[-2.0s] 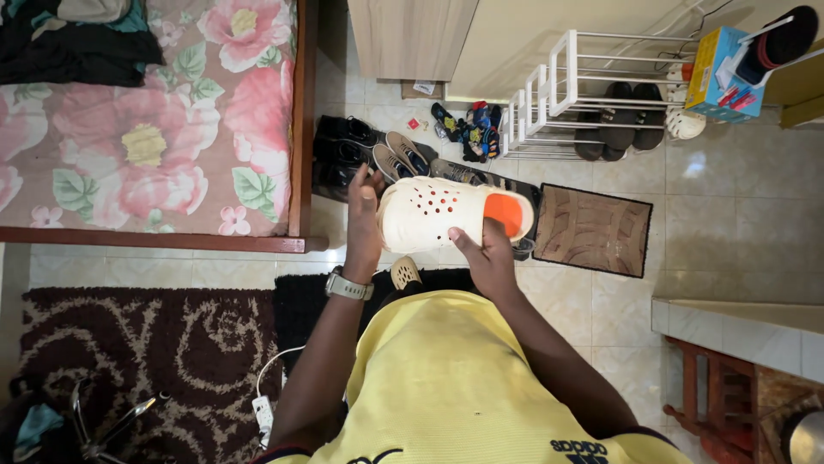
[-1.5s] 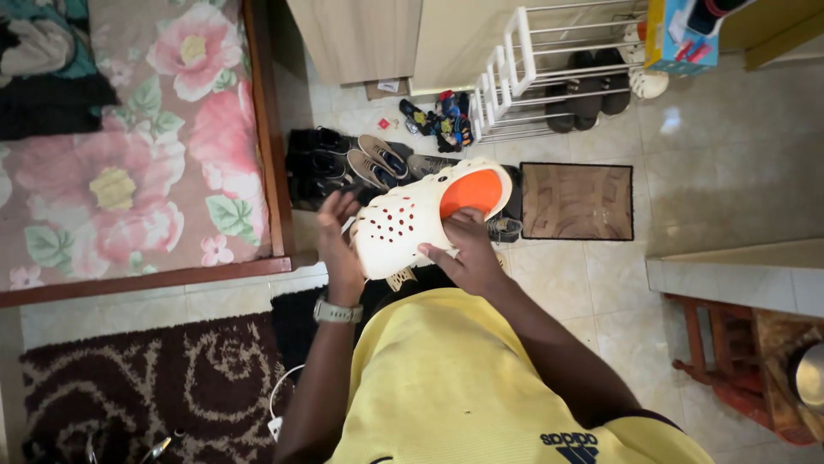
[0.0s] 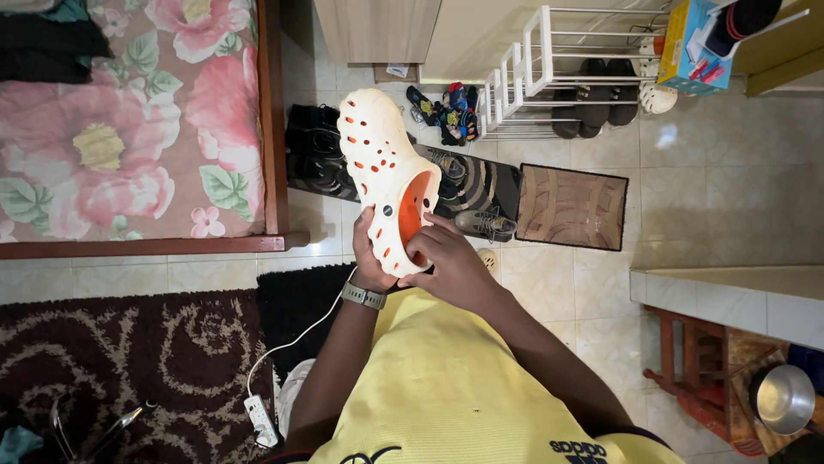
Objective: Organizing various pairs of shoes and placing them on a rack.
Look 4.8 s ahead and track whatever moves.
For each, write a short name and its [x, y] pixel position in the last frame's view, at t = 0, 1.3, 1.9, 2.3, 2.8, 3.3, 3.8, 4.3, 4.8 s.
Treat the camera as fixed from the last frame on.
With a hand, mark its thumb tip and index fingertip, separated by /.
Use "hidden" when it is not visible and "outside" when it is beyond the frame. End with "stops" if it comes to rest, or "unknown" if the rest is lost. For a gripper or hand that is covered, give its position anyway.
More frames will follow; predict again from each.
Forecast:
cream perforated clog: [390, 180] [455, 213] [675, 287] outside outside outside [771, 164] [727, 131] [600, 117]
left hand: [365, 208]/[400, 190] [426, 262]/[434, 225] [531, 241]/[529, 240] [657, 270]/[646, 276] [745, 233]/[720, 231] [746, 183]/[720, 180] [640, 194]/[620, 205] [676, 213]/[659, 219] [608, 178]/[597, 183]
right hand: [398, 288]/[415, 258] [479, 279]/[471, 269] [624, 313]/[625, 290] [726, 330]/[731, 312] [751, 301]/[756, 285] [735, 247]/[742, 243] [730, 211]/[716, 211] [688, 190]/[679, 191] [604, 168]/[599, 168]

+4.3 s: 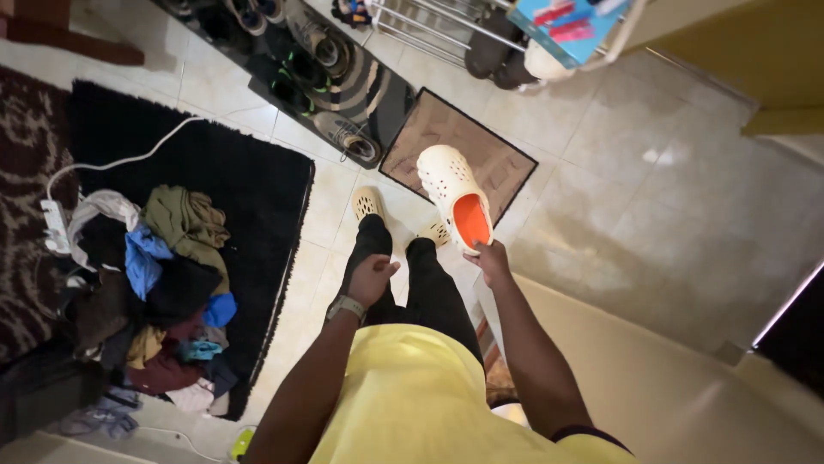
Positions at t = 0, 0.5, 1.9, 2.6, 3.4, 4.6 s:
cream perforated clog: [455, 196] [422, 131] [395, 114] [390, 93] stops
cream perforated clog: [546, 59] [546, 59] hidden [632, 17] [512, 121] [73, 110]
orange insole: hidden hidden hidden hidden [514, 92] [27, 137]
left hand: [398, 265]/[389, 259] [403, 174]/[399, 173] [480, 137]/[479, 128] [492, 141]/[491, 127] [446, 139]/[453, 138] outside
right hand: [474, 239]/[473, 234] [438, 157]/[439, 153] [413, 133]/[418, 127] [640, 66]/[620, 57] [516, 167]/[522, 155] [39, 183]/[47, 155]

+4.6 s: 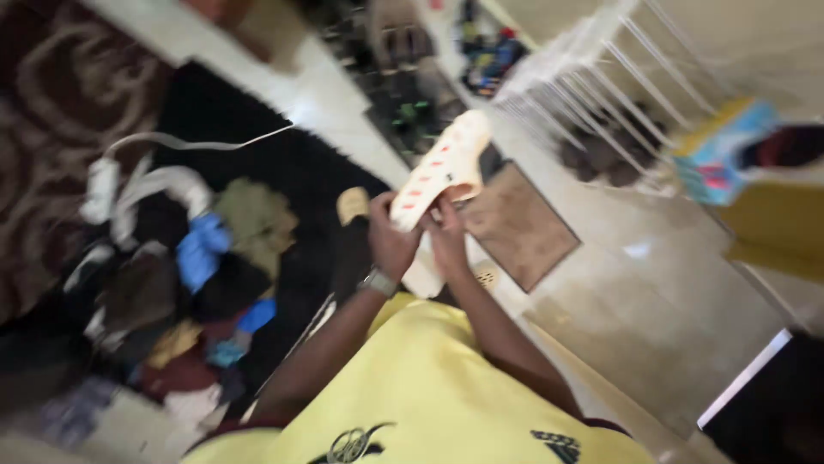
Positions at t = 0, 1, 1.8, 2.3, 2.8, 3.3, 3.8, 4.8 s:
cream perforated clog: [442, 171] [395, 23] outside outside outside outside outside outside
orange insole: [455, 192] hidden hidden outside outside outside outside outside
left hand: [423, 217]/[395, 198] [376, 39]/[392, 36] outside outside outside outside outside outside
right hand: [420, 213]/[424, 195] [394, 117]/[396, 36] outside outside outside outside outside outside

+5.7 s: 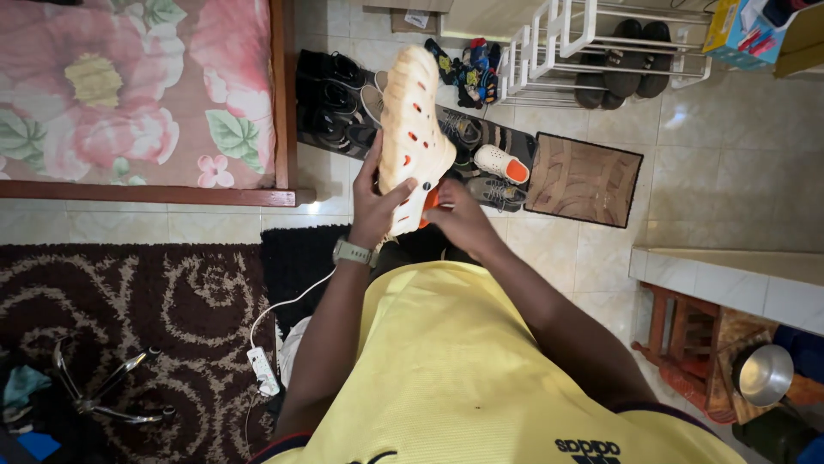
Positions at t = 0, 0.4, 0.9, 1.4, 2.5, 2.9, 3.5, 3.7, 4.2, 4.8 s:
cream perforated clog: [415, 139] [426, 132] [351, 142] [376, 144] [362, 136] [205, 146] [326, 154] [325, 158] [335, 167] [337, 151]
orange insole: [430, 202] [411, 189] [389, 175] [413, 176] [428, 179] [456, 196] [531, 172] [535, 160] [467, 161] [425, 120]
left hand: [414, 181]/[385, 130] [429, 189]/[394, 133] [337, 175]/[358, 149] [360, 173]/[387, 152] [355, 168]/[373, 140] [204, 186]/[217, 138] [286, 168]/[343, 131] [284, 171]/[343, 134] [295, 177]/[351, 147] [318, 165]/[349, 144]
right hand: [427, 214]/[430, 189] [438, 202]/[439, 186] [451, 190]/[440, 179] [423, 191]/[418, 186] [459, 205]/[443, 193] [508, 239]/[486, 230] [532, 216]/[492, 181] [550, 204]/[487, 175] [498, 239]/[456, 181] [445, 195]/[465, 121]

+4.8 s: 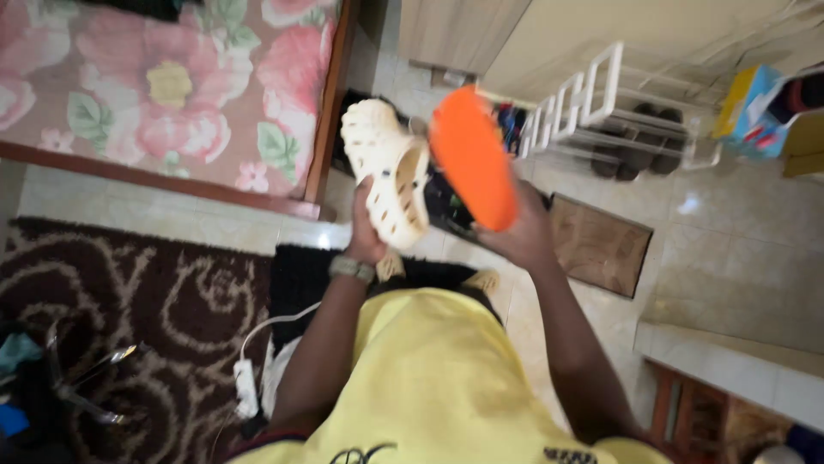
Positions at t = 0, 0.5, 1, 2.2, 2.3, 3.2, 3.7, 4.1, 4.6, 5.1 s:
cream perforated clog: [385, 171] [421, 137] [448, 159] [376, 143] [396, 159] [409, 174] [469, 183] [469, 184] [463, 176] [441, 168]
orange insole: [472, 157] [583, 167] [510, 171] [448, 184] [525, 188] [546, 206] [605, 232] [517, 165] [708, 174] [514, 143]
left hand: [366, 180]/[396, 168] [423, 200]/[392, 131] [431, 208]/[411, 122] [431, 167]/[429, 133] [417, 164]/[422, 139] [411, 189]/[419, 153] [428, 220]/[438, 162] [435, 227]/[450, 162] [437, 230]/[444, 163] [424, 220]/[433, 179]
right hand: [477, 228]/[509, 164] [556, 196]/[545, 169] [508, 219]/[522, 189] [451, 226]/[467, 202] [478, 203]/[500, 184] [526, 242]/[552, 211] [545, 229]/[556, 216] [568, 212]/[585, 194] [574, 192]/[597, 175] [505, 217]/[537, 156]

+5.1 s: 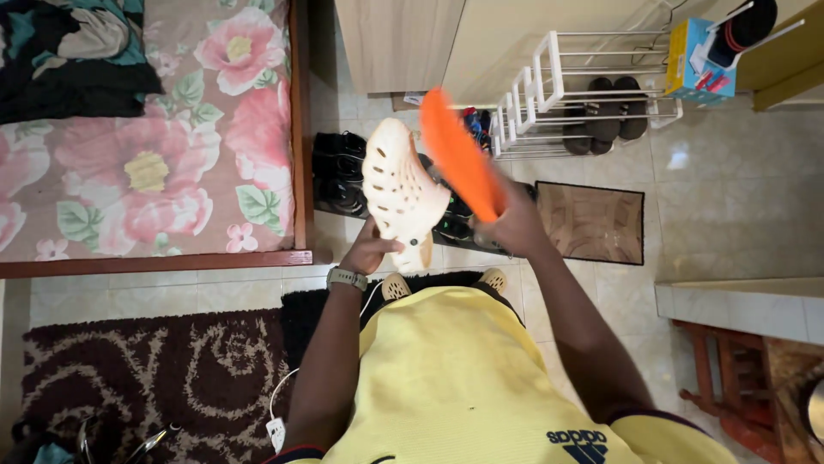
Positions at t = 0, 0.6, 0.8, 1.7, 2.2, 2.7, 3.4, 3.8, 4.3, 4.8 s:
cream perforated clog: [403, 195] [353, 191] [357, 194] [348, 180] [355, 163] [369, 172] [421, 195] [381, 199] [400, 209] [396, 229]
orange insole: [460, 155] [453, 218] [429, 240] [398, 225] [401, 206] [408, 210] [400, 212] [397, 213] [409, 232] [405, 250]
left hand: [400, 247]/[399, 206] [322, 213]/[352, 184] [332, 214]/[365, 188] [328, 213]/[363, 190] [343, 203]/[386, 185] [346, 206]/[378, 183] [388, 222]/[423, 215] [351, 215]/[386, 198] [363, 224]/[395, 213] [365, 239]/[398, 227]
right hand: [472, 224]/[483, 160] [473, 259]/[472, 217] [459, 268]/[451, 233] [418, 248]/[419, 219] [399, 244]/[403, 197] [416, 250]/[417, 204] [420, 280]/[419, 268] [397, 296]/[390, 248] [395, 299]/[399, 271] [400, 307]/[404, 287]

